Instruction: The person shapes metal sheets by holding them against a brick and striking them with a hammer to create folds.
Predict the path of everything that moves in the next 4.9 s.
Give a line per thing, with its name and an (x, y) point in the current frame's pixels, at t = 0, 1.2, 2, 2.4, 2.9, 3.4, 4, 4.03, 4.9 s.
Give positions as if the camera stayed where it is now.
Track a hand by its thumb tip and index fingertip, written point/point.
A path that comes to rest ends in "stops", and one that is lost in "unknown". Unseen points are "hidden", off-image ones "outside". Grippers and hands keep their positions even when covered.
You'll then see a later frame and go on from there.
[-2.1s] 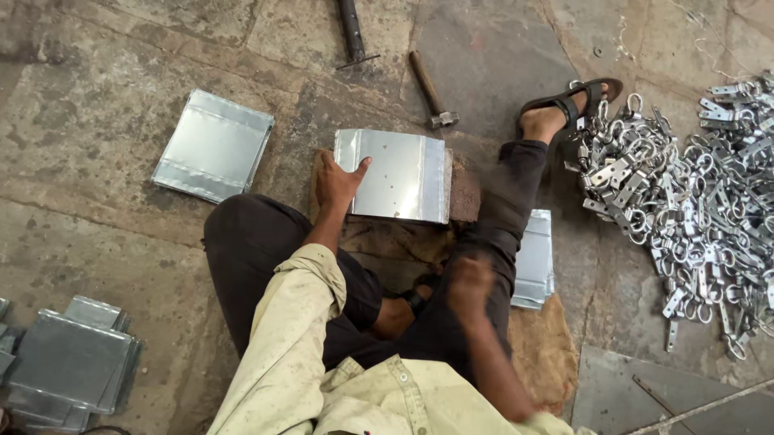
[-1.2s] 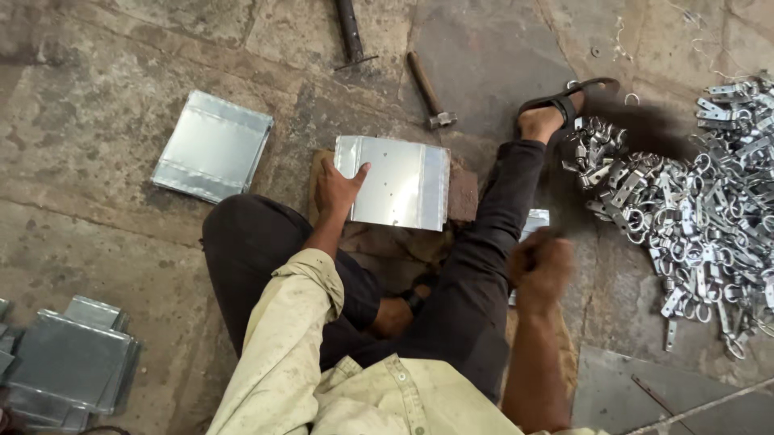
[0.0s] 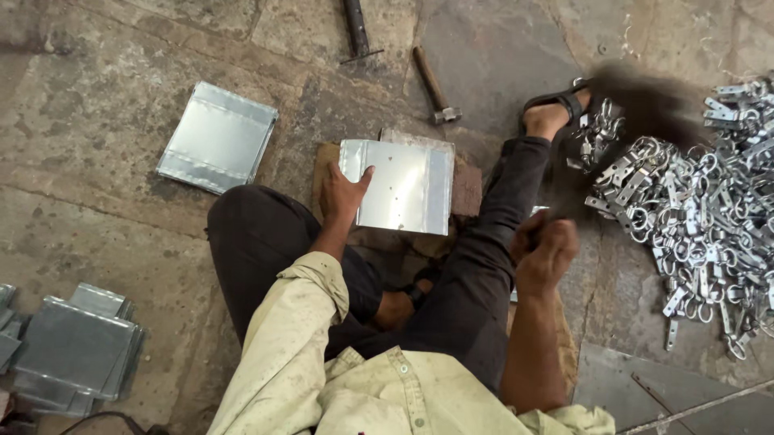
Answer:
ball-peen hammer with dark handle: (605, 151) (461, 180) (457, 183) (482, 191) (457, 204) (472, 230) (477, 234) (479, 233) (472, 237)
creased galvanized metal sheet: (394, 186) (396, 190) (396, 189) (399, 174) (391, 169) (400, 166) (401, 164) (403, 170) (411, 176)
left hand: (373, 172)/(334, 166) (377, 171)/(336, 164) (373, 168)/(330, 162) (375, 161)/(334, 157) (370, 153)/(329, 153) (371, 156)/(327, 154) (372, 171)/(341, 149) (369, 170)/(339, 154) (387, 156)/(361, 120)
right hand: (552, 225)/(525, 234) (476, 206)/(470, 214) (466, 213)/(464, 224) (470, 226)/(464, 238) (467, 238)/(459, 251) (468, 261)/(465, 270) (469, 260)/(467, 265) (469, 259)/(467, 264) (459, 264)/(464, 258)

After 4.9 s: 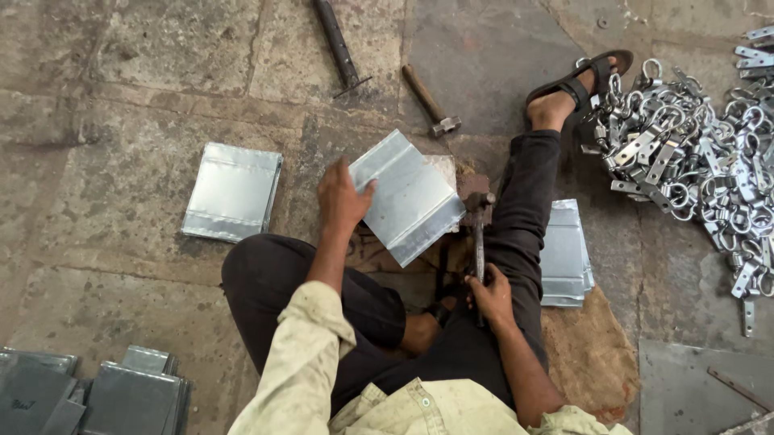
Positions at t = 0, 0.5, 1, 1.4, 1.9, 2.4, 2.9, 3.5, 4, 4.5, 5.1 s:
ball-peen hammer with dark handle: (479, 245) (487, 245) (442, 256) (499, 231) (455, 248) (530, 271) (669, 318) (674, 288) (609, 170) (471, 189) (469, 181)
creased galvanized metal sheet: (403, 197) (394, 208) (384, 197) (391, 194) (391, 189) (392, 196) (395, 201) (396, 206) (397, 213) stops
left hand: (376, 182)/(344, 154) (366, 209)/(334, 196) (359, 198)/(330, 189) (371, 192)/(329, 193) (370, 191)/(334, 193) (372, 196)/(334, 197) (373, 201)/(337, 201) (377, 209)/(333, 206) (376, 212)/(336, 211) (377, 211)/(331, 206) (378, 213)/(336, 212)
right hand: (470, 275)/(475, 267) (475, 268)/(480, 259) (439, 281)/(445, 287) (462, 286)/(473, 288) (450, 278)/(459, 286) (472, 260)/(478, 261) (596, 304)/(541, 266) (609, 296)/(559, 259) (580, 238)/(542, 243) (484, 219)/(478, 247) (479, 205)/(475, 228)

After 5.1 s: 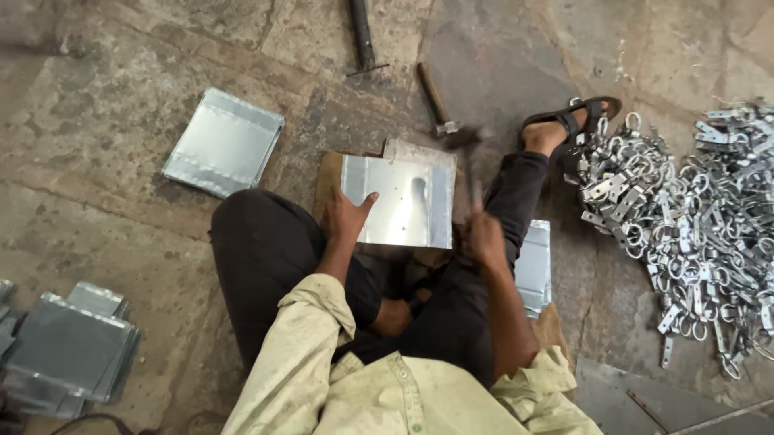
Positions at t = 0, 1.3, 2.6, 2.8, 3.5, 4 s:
ball-peen hammer with dark handle: (473, 181) (465, 199) (458, 217) (481, 209) (460, 233) (446, 241)
creased galvanized metal sheet: (397, 202) (401, 188) (394, 177) (392, 172) (394, 168) (305, 103)
left hand: (377, 194)/(333, 185) (375, 183)/(339, 181) (366, 171)/(337, 175) (365, 169)/(330, 170) (364, 165)/(336, 170) (254, 121)/(235, 125)
right hand: (477, 206)/(469, 227) (466, 221)/(461, 238) (457, 233)/(454, 253) (475, 234)/(469, 260) (461, 256)/(456, 270) (454, 259)/(442, 282)

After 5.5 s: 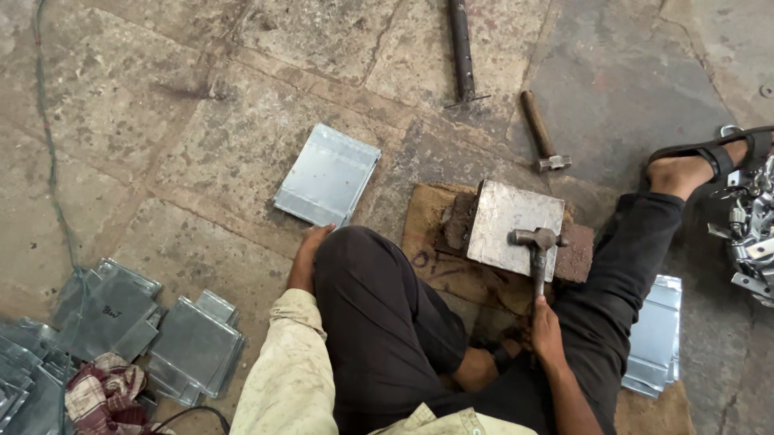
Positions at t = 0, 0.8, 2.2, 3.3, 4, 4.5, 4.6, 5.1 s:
ball-peen hammer with dark handle: (538, 272) (566, 268) (566, 268) (542, 278) (550, 298) (552, 296) (595, 288) (546, 285)
creased galvanized metal sheet: (654, 334) (654, 334) outside (467, 215) (473, 200) stops
left hand: (336, 229)/(333, 234) (417, 222)/(416, 222) (502, 265)/(502, 264) (422, 178)/(419, 179) (425, 180)/(420, 178) stops
right hand: (543, 298)/(532, 316) (663, 341)/(682, 343) outside (544, 320)/(539, 325) (539, 325)/(533, 333) (560, 327)/(546, 342) (596, 337)/(572, 339) (583, 324)/(563, 325)

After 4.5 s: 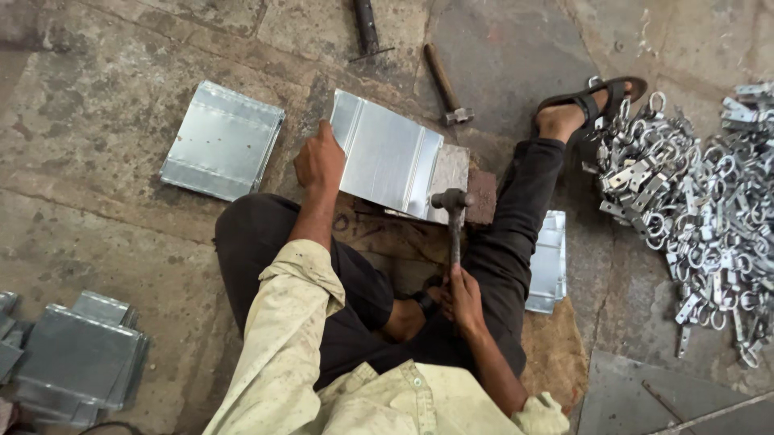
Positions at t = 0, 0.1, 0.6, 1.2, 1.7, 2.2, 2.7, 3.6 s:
ball-peen hammer with dark handle: (455, 238) (490, 227) (449, 229) (528, 266) (745, 366) (665, 186) (480, 210) (578, 164)
creased galvanized metal sheet: (385, 153) (386, 153) (382, 150) (384, 161) (392, 161) (391, 165) stops
left hand: (331, 132)/(325, 125) (331, 134)/(326, 123) (330, 135)/(324, 122) (332, 141)/(327, 127) (338, 138)/(333, 125) (336, 144)/(335, 126) stops
right hand: (462, 265)/(450, 281) (491, 270)/(472, 275) (481, 261)/(464, 263) (507, 259)/(489, 257) (740, 398)/(714, 312) (594, 243)/(581, 257) (479, 234)/(467, 248) (559, 229)/(539, 240)

